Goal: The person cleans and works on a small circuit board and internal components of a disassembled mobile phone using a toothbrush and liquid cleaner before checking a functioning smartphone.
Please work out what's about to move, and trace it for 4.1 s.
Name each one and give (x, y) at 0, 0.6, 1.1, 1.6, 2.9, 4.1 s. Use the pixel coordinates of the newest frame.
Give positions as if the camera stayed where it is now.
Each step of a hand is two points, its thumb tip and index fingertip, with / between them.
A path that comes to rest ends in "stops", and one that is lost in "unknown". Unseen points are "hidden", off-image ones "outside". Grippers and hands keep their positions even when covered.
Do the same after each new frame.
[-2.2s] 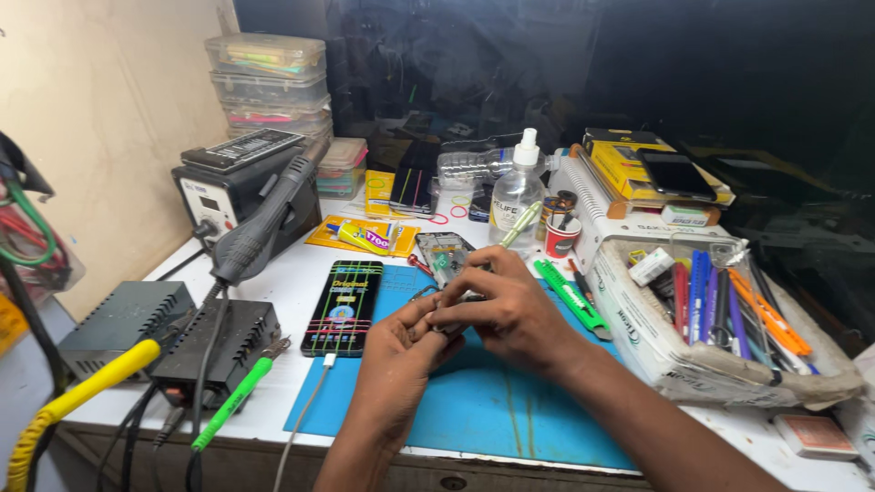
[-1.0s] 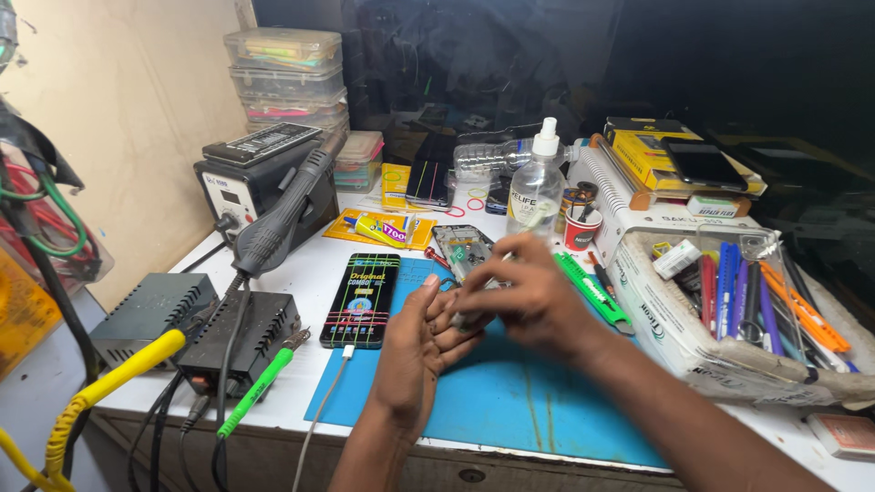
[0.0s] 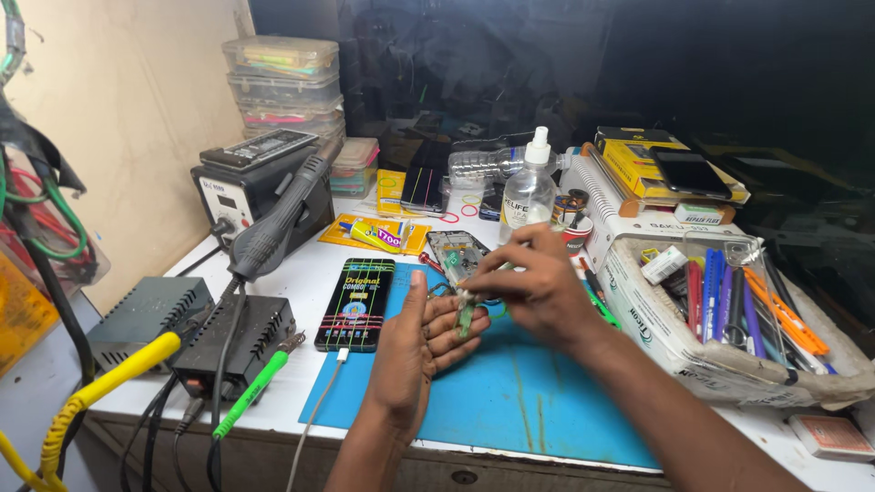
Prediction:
green and white toothbrush: (509, 271) (497, 277) (495, 289) (503, 269) (516, 263) (498, 272)
small green circuit board: (466, 316) (461, 329) (459, 327) (446, 329) (463, 312) hidden
left hand: (411, 280)/(467, 302) (412, 278)/(469, 298) (414, 281)/(466, 301) (396, 276)/(470, 300) (465, 332)/(464, 294) (415, 281)/(460, 298)
right hand: (490, 301)/(458, 294) (489, 315)/(453, 305) (491, 312)/(458, 303) (483, 325)/(447, 316) (487, 294)/(465, 285) (471, 333)/(439, 318)

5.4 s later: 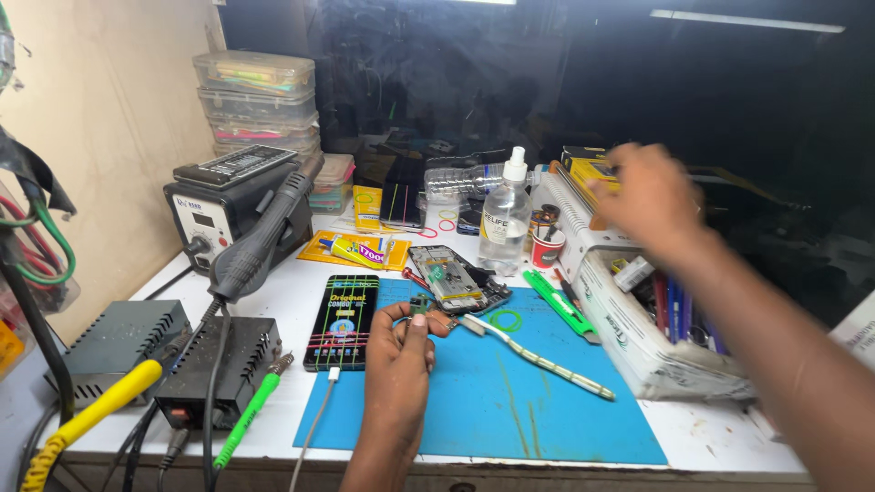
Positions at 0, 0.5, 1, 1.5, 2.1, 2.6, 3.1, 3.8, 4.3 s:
black smartphone with notched screen: hidden (653, 176) (663, 179) (580, 288) (585, 295) (581, 286) (588, 287) (597, 293) (606, 296)
right hand: (585, 191)/(611, 168) (638, 195)/(678, 197) (669, 180)/(658, 180) (577, 346)/(590, 264) (588, 317)/(580, 280) (630, 313)/(590, 264) (594, 335)/(584, 274) (629, 301)/(592, 278) (644, 292)/(591, 288)

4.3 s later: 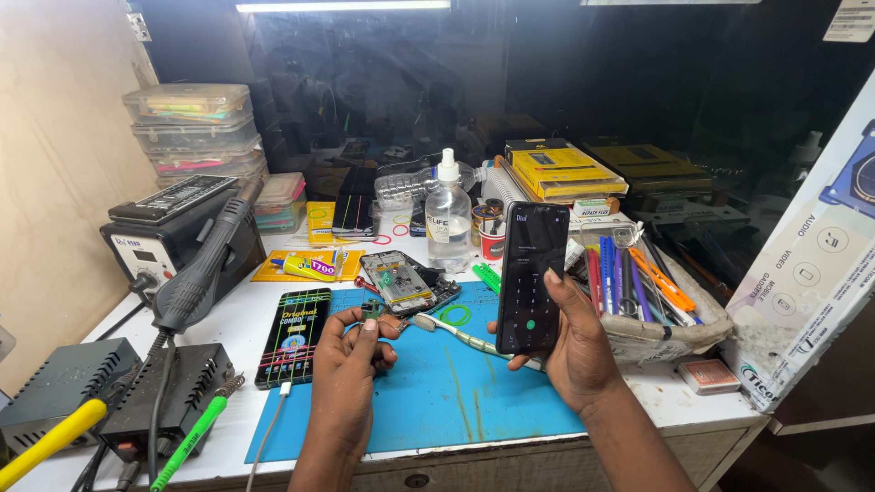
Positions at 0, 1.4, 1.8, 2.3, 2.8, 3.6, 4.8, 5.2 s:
green and white toothbrush: (474, 342) (474, 342) (474, 342) (474, 342) (474, 342) (474, 342) (445, 297) (441, 302)
small green circuit board: (370, 314) (370, 314) (370, 314) (367, 314) (371, 316) (371, 316) (383, 326) (388, 337)
black smartphone with notched screen: (533, 279) (518, 283) (512, 274) (513, 271) (634, 297) (606, 270) (597, 278) (597, 278)
left hand: (372, 321)/(371, 314) (370, 321)/(370, 315) (369, 320)/(370, 314) (366, 320)/(368, 313) (371, 323)/(370, 316) (371, 322)/(371, 315) (388, 338)/(387, 308) (395, 358)/(395, 313)
right hand: (556, 271)/(516, 273) (565, 269)/(498, 261) (542, 314)/(501, 254) (544, 298)/(506, 251) (655, 320)/(631, 278) (614, 312)/(654, 280) (453, 309)/(444, 287) (466, 309)/(452, 297)

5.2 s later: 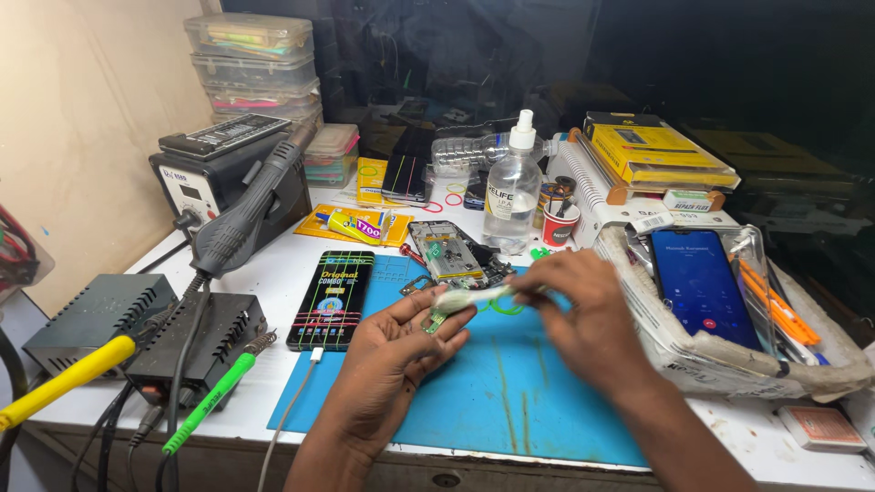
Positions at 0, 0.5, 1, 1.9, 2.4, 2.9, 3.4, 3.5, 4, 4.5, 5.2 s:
green and white toothbrush: (503, 291) (519, 287) (518, 291) (522, 188) (471, 263) (472, 249) (472, 248) (463, 254) (484, 237) (471, 243) (479, 242)
small green circuit board: (435, 320) (445, 317) (434, 323) (433, 262) (433, 236) (439, 231) (453, 238) (404, 203) (459, 240) (403, 204) (407, 203)
left hand: (441, 345)/(444, 294) (426, 337)/(449, 299) (417, 293)/(444, 298) (429, 246)/(432, 259) (408, 226)/(440, 226) (436, 222)/(449, 203) (443, 219)/(455, 201) (409, 206)/(413, 189) (449, 230)/(463, 210) (404, 203)/(411, 182) (412, 204)/(418, 188)
right hand: (528, 302)/(514, 286) (534, 293)/(525, 280) (521, 301)/(511, 284) (479, 246)/(489, 228) (492, 280)/(493, 267) (487, 279)/(486, 249) (481, 280)/(476, 253) (472, 291)/(463, 266) (491, 272)/(489, 251) (471, 292)/(465, 271) (478, 285)/(469, 265)

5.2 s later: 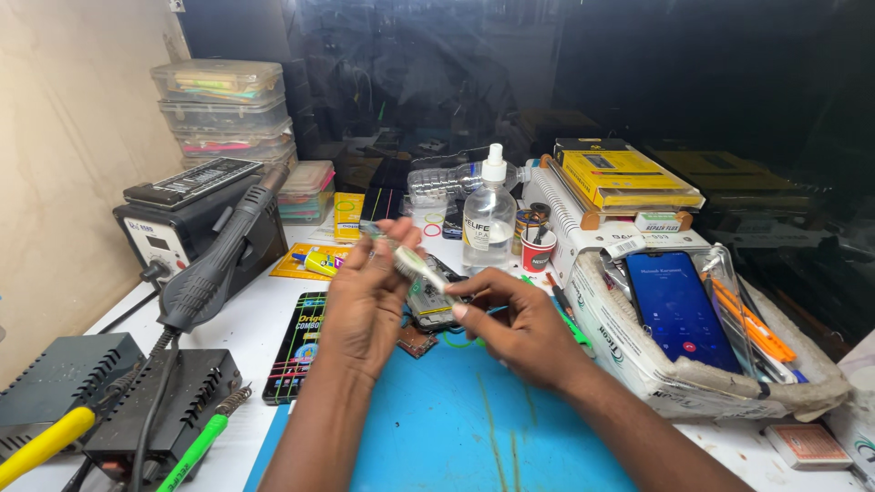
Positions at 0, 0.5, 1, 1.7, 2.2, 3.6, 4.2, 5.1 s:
green and white toothbrush: (446, 288) (448, 288) (449, 286) (448, 286) (445, 299) (457, 283) (479, 259) (505, 251)
small green circuit board: (381, 238) (368, 245) (382, 237) (378, 239) (396, 246) (403, 245) (399, 244) (453, 278)
left hand: (386, 239)/(392, 221) (365, 239)/(368, 226) (389, 241)/(406, 233) (380, 241)/(386, 229) (392, 240)/(397, 230) (404, 240)/(416, 230) (394, 244)/(407, 229) (448, 276)/(460, 259)
right hand: (458, 316)/(448, 296) (462, 310)/(453, 293) (464, 312)/(453, 294) (465, 311)/(456, 293) (459, 320)/(450, 303) (469, 304)/(460, 285) (488, 285)/(482, 257) (466, 313)/(478, 296)

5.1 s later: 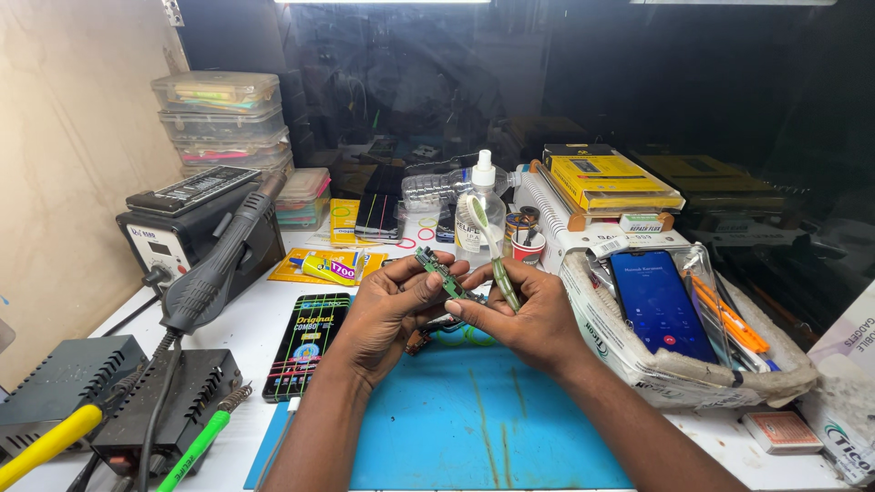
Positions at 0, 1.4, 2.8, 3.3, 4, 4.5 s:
green and white toothbrush: (494, 251) (449, 283) (456, 274) (443, 283) (458, 267) (506, 297)
small green circuit board: (444, 277) (399, 243) (446, 278) (378, 237) (443, 269) (400, 255)
left hand: (439, 276)/(450, 260) (399, 251)/(404, 238) (429, 266)/(435, 254) (382, 238)/(386, 228) (442, 275)/(445, 261) (398, 251)/(395, 250)
right hand: (457, 311)/(468, 295) (460, 297)/(445, 266) (468, 293)/(454, 260) (459, 305)/(445, 273) (467, 283)/(457, 252) (506, 304)/(514, 290)

